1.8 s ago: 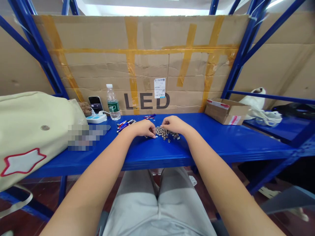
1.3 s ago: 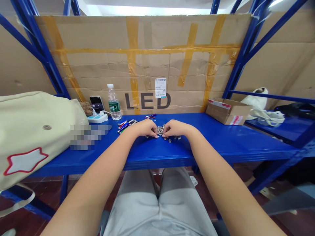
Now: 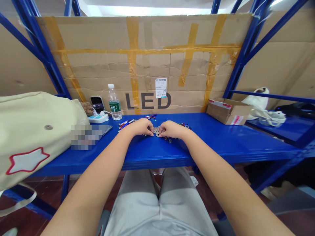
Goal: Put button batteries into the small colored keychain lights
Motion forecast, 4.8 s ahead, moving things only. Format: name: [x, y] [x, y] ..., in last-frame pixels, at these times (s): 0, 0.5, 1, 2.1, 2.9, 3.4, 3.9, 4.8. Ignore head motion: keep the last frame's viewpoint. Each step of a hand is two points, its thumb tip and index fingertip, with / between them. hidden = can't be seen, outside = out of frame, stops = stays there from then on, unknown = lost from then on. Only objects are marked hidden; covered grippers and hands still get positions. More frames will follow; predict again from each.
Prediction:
left hand: [152, 136]/[152, 134] [151, 132]/[151, 132] [145, 135]/[143, 134] [147, 135]/[147, 132] [150, 136]/[149, 134] [151, 138]/[150, 137] [150, 136]/[150, 135] [153, 136]/[152, 135]
right hand: [160, 137]/[160, 136] [160, 138]/[162, 137] [165, 134]/[165, 134] [160, 137]/[162, 136] [165, 129]/[165, 129] [168, 134]/[167, 134] [165, 135]/[164, 135] [163, 136]/[162, 136]

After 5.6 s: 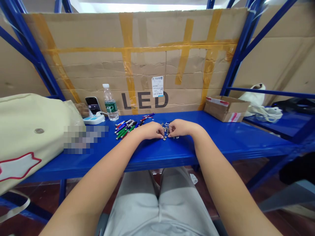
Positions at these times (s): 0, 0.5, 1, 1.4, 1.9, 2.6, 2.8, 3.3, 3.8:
left hand: [162, 138]/[164, 138] [161, 137]/[161, 137] [162, 131]/[163, 130] [161, 132]/[163, 130] [153, 126]/[152, 125] [146, 129]/[145, 129] [144, 130]/[145, 130] [142, 131]/[142, 132] [143, 133]/[143, 132]
right hand: [170, 137]/[171, 136] [165, 130]/[165, 130] [166, 131]/[166, 132] [166, 132]/[166, 133] [166, 133]/[165, 134] [162, 134]/[162, 134] [163, 131]/[162, 132] [166, 129]/[165, 129] [165, 128]/[168, 129]

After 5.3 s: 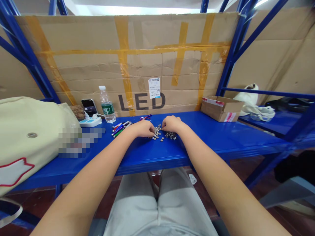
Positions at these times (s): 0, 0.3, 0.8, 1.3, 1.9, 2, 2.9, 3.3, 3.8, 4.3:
left hand: [152, 135]/[154, 137] [153, 136]/[155, 137] [154, 136]/[154, 136] [153, 135]/[155, 134] [156, 128]/[157, 127] [155, 128]/[157, 127] [153, 126]/[155, 125] [158, 129]/[156, 127] [155, 129]/[157, 128] [153, 129]/[154, 127]
right hand: [163, 129]/[163, 128] [163, 128]/[162, 127] [163, 129]/[163, 128] [162, 129]/[162, 129] [162, 128]/[160, 128] [162, 128]/[161, 128] [160, 126]/[158, 127] [160, 127]/[160, 127] [160, 127]/[159, 128] [159, 128]/[156, 127]

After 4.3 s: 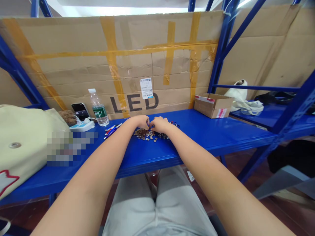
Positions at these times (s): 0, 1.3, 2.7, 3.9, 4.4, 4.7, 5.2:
left hand: [146, 130]/[148, 128] [149, 130]/[150, 127] [149, 132]/[152, 132] [151, 134]/[151, 132] [145, 124]/[146, 123] [123, 117]/[123, 118] [123, 138]/[121, 138]
right hand: [152, 129]/[149, 128] [152, 130]/[150, 131] [153, 126]/[153, 126] [156, 128]/[156, 127] [156, 124]/[155, 125] [155, 127]/[151, 127] [150, 130]/[148, 131]

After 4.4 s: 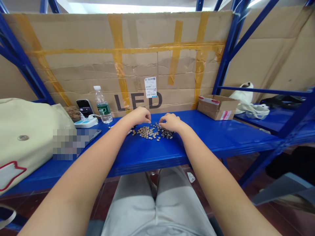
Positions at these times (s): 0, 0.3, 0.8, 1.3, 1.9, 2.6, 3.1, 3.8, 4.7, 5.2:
silver keychain light tube: hidden [127, 134] [130, 133] [136, 126] [140, 129] [142, 128] [140, 126] [142, 127] stops
left hand: [149, 122]/[150, 122] [127, 115]/[127, 116] [127, 136]/[125, 136] [136, 130]/[136, 128] [139, 133]/[141, 131] [142, 132]/[144, 130] [138, 130]/[141, 127] [140, 131]/[143, 130] stops
right hand: [160, 123]/[159, 124] [158, 126]/[154, 125] [154, 129]/[152, 129] [152, 139]/[150, 138] [150, 132]/[150, 132] [146, 124]/[143, 125] [152, 133]/[151, 133] [146, 125]/[146, 125] [149, 127]/[148, 128] [148, 123]/[148, 124]

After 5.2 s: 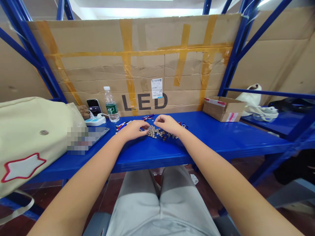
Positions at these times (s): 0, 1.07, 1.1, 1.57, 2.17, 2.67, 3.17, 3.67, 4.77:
small keychain light end cap: hidden hidden hidden hidden [168, 131] [161, 123] [156, 126] [154, 120] hidden
right hand: [155, 123]/[155, 124] [168, 130]/[168, 130] [168, 130]/[168, 130] [166, 131]/[168, 131] [169, 134]/[169, 134] [161, 126]/[160, 123] [158, 127]/[154, 125] [155, 120]/[154, 121] [155, 120]/[153, 120]

